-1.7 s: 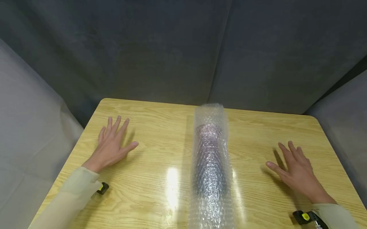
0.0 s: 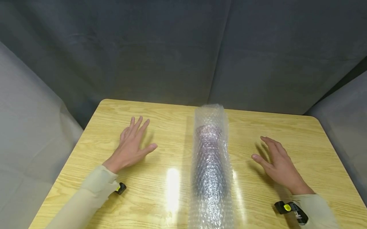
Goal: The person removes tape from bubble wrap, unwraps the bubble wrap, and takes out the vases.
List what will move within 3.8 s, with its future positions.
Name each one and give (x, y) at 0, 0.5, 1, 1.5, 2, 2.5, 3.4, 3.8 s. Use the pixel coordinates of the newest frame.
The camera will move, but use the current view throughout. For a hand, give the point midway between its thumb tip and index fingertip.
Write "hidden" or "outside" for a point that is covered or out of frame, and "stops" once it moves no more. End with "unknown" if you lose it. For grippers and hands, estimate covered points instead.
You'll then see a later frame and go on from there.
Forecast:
right hand: (261, 145) (256, 145) (252, 145) (249, 145) (242, 146) (239, 147) (232, 148) (230, 148)

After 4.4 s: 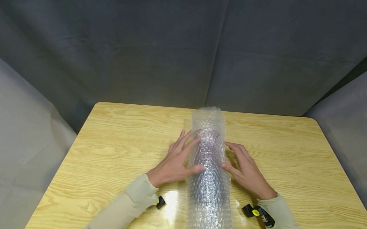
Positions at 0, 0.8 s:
left hand: (206, 149) (214, 147)

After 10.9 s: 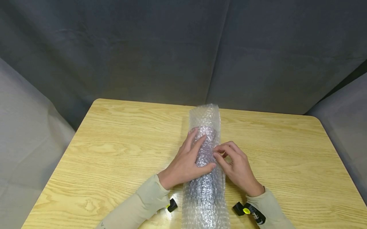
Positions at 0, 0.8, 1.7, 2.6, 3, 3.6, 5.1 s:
right hand: (219, 152) (218, 152) (219, 153) (218, 153) (220, 153) (222, 152) (228, 148)

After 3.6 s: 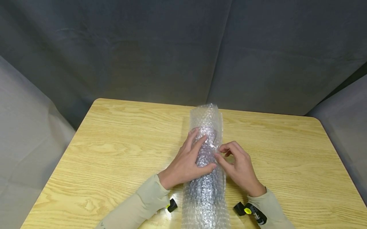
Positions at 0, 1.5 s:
right hand: (222, 153) (229, 149)

